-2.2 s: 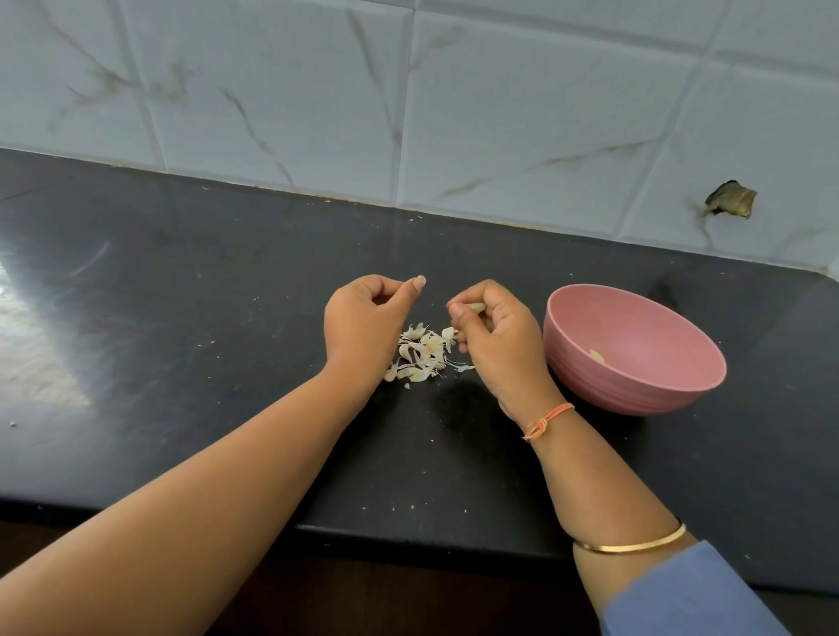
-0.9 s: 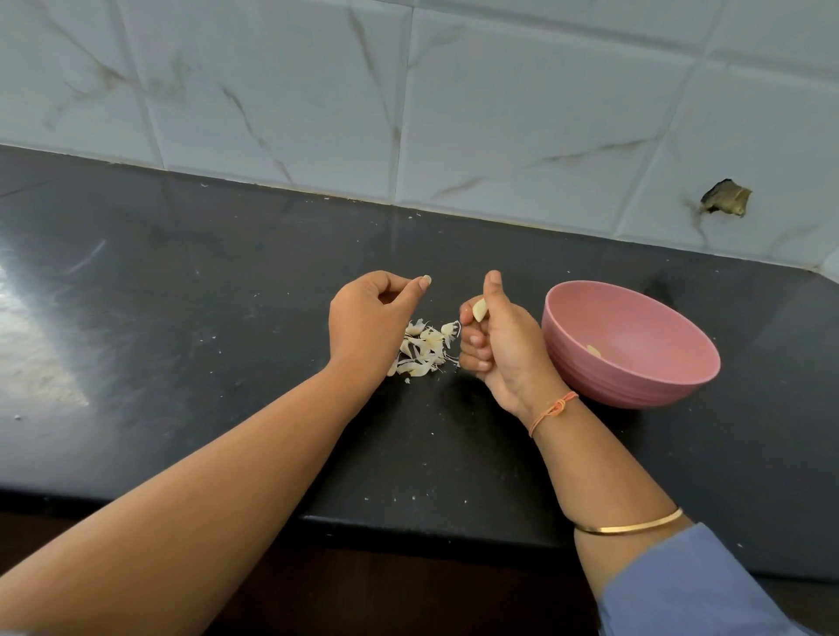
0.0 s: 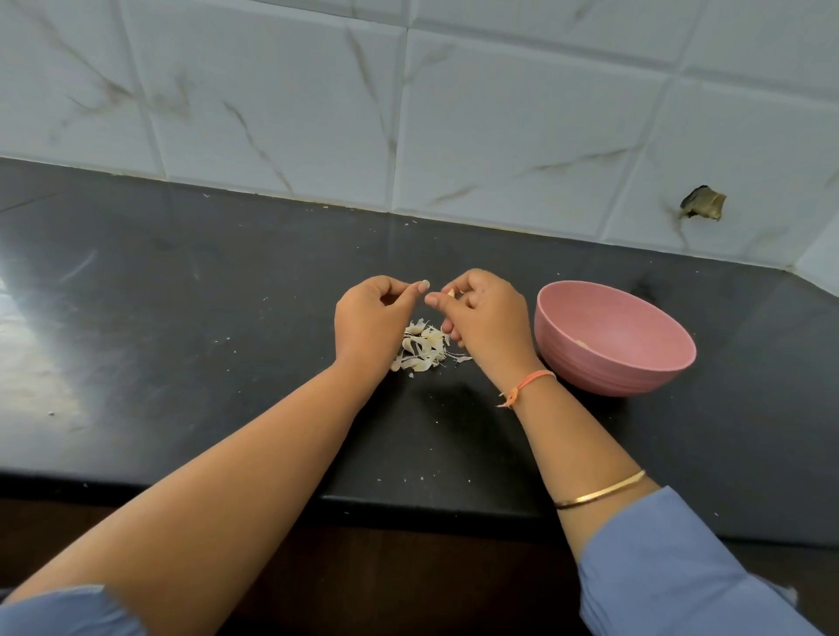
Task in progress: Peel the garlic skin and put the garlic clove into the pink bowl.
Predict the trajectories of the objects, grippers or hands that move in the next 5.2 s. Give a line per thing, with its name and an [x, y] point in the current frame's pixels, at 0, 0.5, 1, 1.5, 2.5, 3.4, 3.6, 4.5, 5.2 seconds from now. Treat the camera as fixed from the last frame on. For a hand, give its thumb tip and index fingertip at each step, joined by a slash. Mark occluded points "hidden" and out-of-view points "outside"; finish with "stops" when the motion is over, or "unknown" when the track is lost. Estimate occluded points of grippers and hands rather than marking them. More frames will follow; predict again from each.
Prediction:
small garlic clove: hidden hidden hidden hidden [451, 311] [446, 293] [449, 291] [444, 298] [442, 292]
left hand: [421, 275]/[418, 295] [412, 278]/[417, 292] [423, 284]/[427, 293] [400, 274]/[406, 275] [408, 283]/[411, 276] [426, 290]/[438, 284] [436, 291]/[449, 290] [442, 293]/[447, 301] [435, 295]/[441, 300]
right hand: [430, 290]/[442, 296] [585, 290]/[581, 302] [562, 248]/[561, 278] [455, 312]/[435, 295] [452, 311]/[447, 306] [446, 293]/[447, 286] [450, 293]/[447, 284] [449, 298]/[443, 282] [443, 302]/[439, 285]

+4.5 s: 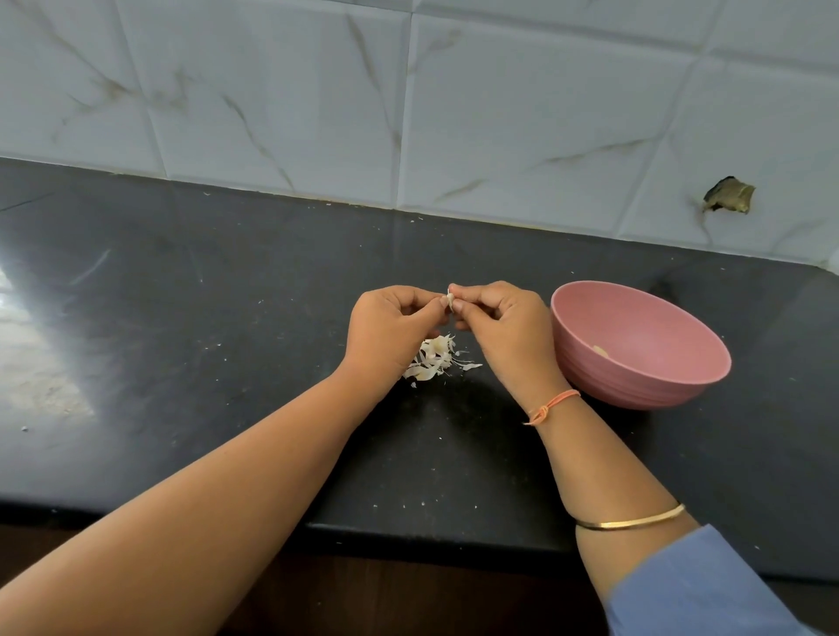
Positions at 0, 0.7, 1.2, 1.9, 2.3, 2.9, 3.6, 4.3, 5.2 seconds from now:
small garlic clove: [450, 300] [448, 295] [457, 283] [460, 284] [467, 279] [456, 291] [449, 302] [455, 284] [452, 295]
left hand: [447, 296]/[453, 304] [439, 297]/[446, 303] [420, 288]/[429, 299] [441, 288]/[441, 304] [437, 294]/[432, 314] [440, 289]/[450, 289] [440, 301]/[445, 306] [431, 305]/[436, 315] [450, 291]/[453, 292]

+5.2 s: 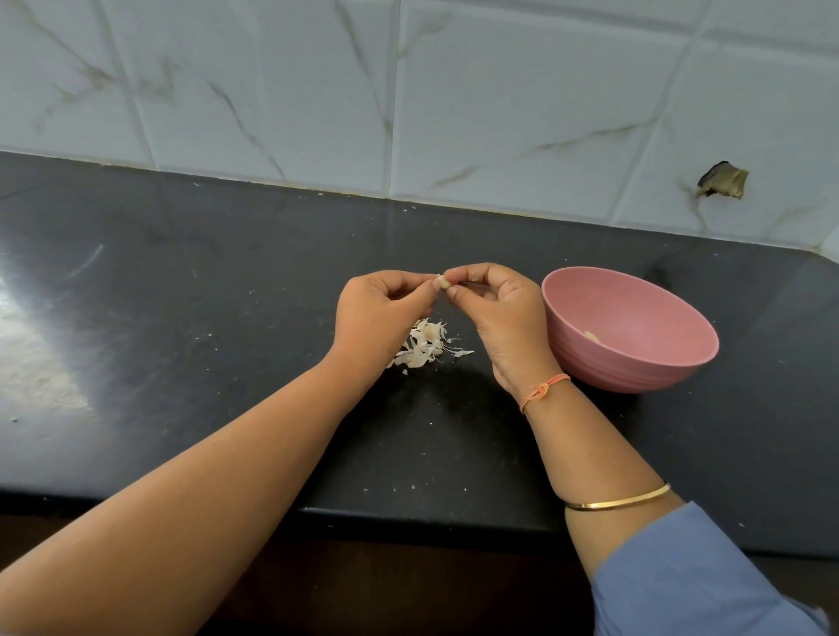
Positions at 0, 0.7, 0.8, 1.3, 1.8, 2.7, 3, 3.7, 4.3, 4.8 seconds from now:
small garlic clove: [442, 282] [438, 289] [437, 289] [442, 285] [448, 278] [447, 279] [445, 287] [440, 280] [454, 270] [442, 277]
left hand: [440, 277]/[443, 278] [432, 287]/[438, 298] [431, 289]/[437, 300] [429, 287]/[438, 295] [424, 287]/[434, 299] [440, 279]/[450, 280] [439, 283]/[449, 289] [424, 278]/[432, 285] [433, 275]/[439, 275] [430, 276]/[439, 281]

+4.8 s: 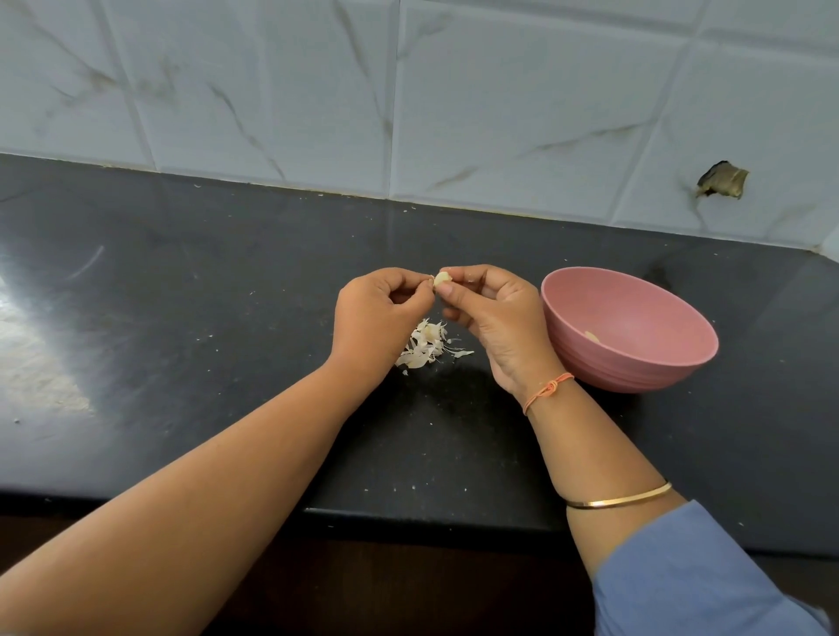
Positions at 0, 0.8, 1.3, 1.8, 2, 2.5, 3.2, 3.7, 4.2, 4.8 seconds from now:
left hand: [430, 277]/[438, 281] [431, 266]/[426, 303] [435, 281]/[445, 279] [436, 278]/[445, 288] [436, 281]/[445, 288] [429, 283]/[438, 291] [416, 287]/[421, 301] [425, 287]/[416, 305] [436, 279]/[445, 279] [441, 280]/[446, 277]

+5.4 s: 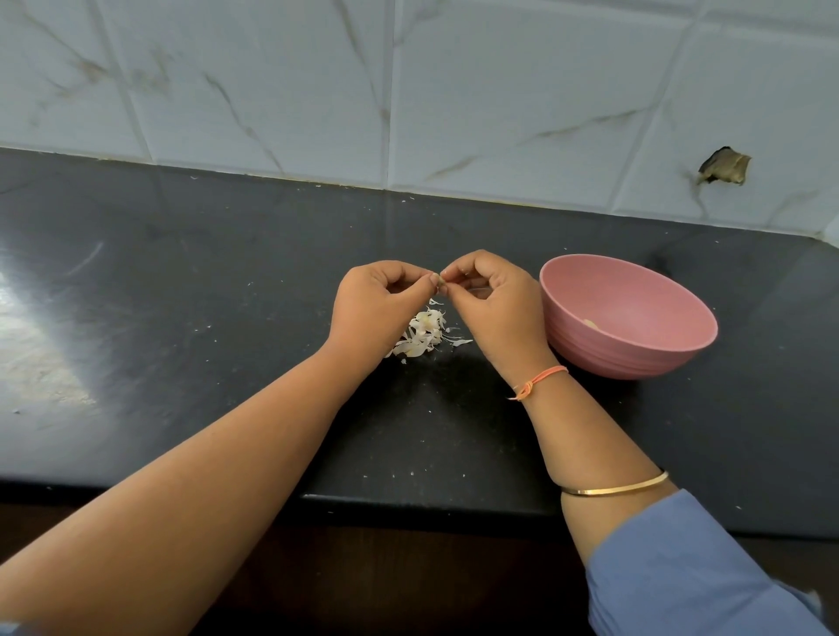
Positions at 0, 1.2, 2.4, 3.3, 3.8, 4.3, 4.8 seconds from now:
left hand: [436, 270]/[443, 278] [434, 268]/[441, 273] [434, 265]/[439, 265] [430, 272]/[439, 271] [417, 266]/[426, 268] [417, 262]/[409, 275] [411, 270]/[412, 276]
right hand: [442, 280]/[439, 278] [446, 275]/[441, 269] [446, 269]/[443, 258] [446, 275]/[438, 269] [434, 287]/[436, 268] [448, 274]/[436, 274] [464, 241]/[460, 236]

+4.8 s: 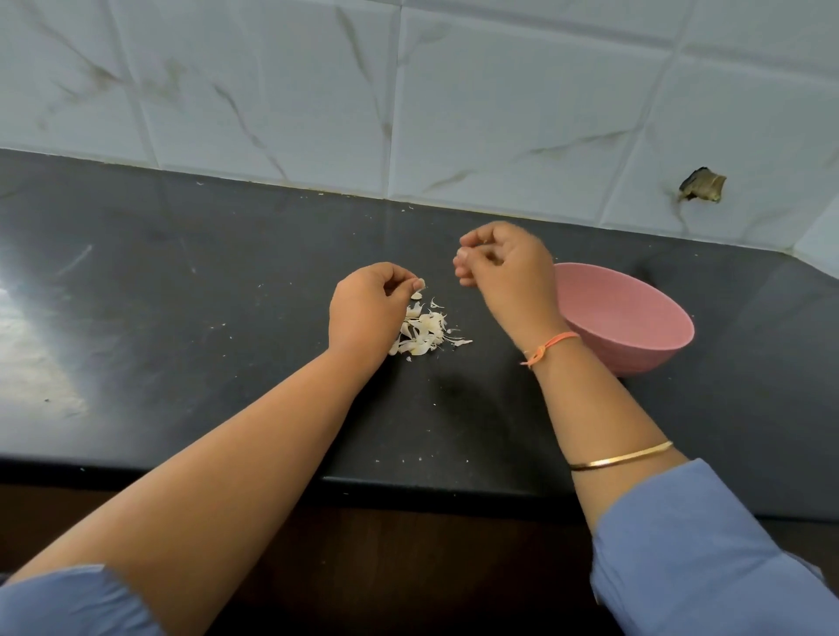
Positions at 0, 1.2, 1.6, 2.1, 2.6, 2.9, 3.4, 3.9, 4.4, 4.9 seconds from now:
garlic clove with papery skin: [417, 295] [417, 295] [417, 295] [438, 299] [438, 284] [437, 283] [436, 282] [431, 278] [427, 273] [434, 264]
left hand: [416, 274]/[416, 280] [373, 288]/[403, 265] [370, 290]/[402, 267] [371, 284]/[400, 261] [422, 278]/[433, 267] [429, 281]/[433, 264] [426, 276]/[427, 256] [424, 273]/[424, 253] [416, 270]/[405, 254] [425, 264]/[435, 266]
right hand: [466, 248]/[463, 243] [456, 289]/[432, 285] [440, 300]/[398, 278] [442, 291]/[430, 284] [443, 280]/[440, 280] [444, 281]/[437, 279] [443, 284]/[435, 278] [436, 281]/[431, 276] [433, 277]/[426, 268] [435, 272]/[433, 263]

